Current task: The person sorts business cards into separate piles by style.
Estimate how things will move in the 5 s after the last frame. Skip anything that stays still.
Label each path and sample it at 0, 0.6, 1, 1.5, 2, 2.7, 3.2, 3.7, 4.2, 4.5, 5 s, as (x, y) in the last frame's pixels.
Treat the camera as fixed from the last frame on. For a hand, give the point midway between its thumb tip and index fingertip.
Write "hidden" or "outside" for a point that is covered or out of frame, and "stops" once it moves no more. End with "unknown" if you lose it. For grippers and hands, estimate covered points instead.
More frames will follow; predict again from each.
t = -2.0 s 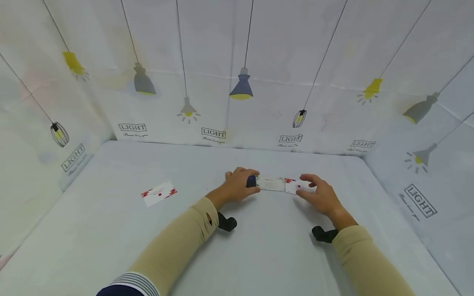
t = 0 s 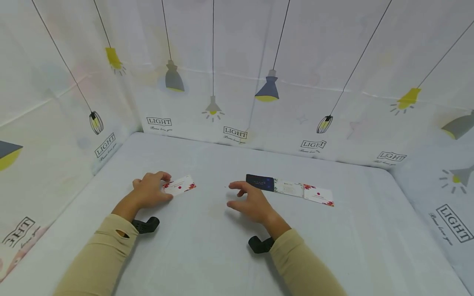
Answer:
white business card with red flowers: (179, 187) (184, 187) (203, 193) (216, 193) (226, 192) (252, 183) (286, 185) (301, 185) (311, 184) (317, 188) (320, 193)
left hand: (179, 186) (183, 185) (200, 190) (213, 190) (219, 190) (245, 182) (276, 181) (290, 183) (300, 185) (307, 192) (313, 201)
right hand: (235, 193) (232, 193) (230, 194) (236, 191) (245, 189) (270, 184) (302, 186) (318, 186) (328, 186) (333, 189) (336, 193)

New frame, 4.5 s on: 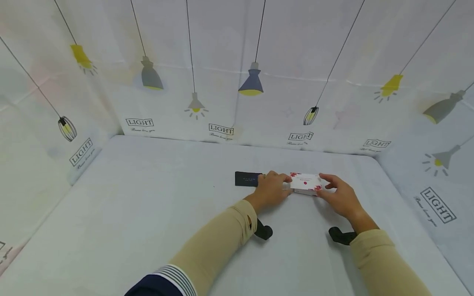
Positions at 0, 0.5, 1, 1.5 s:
left hand: (296, 186) (302, 194) (303, 194) (300, 191)

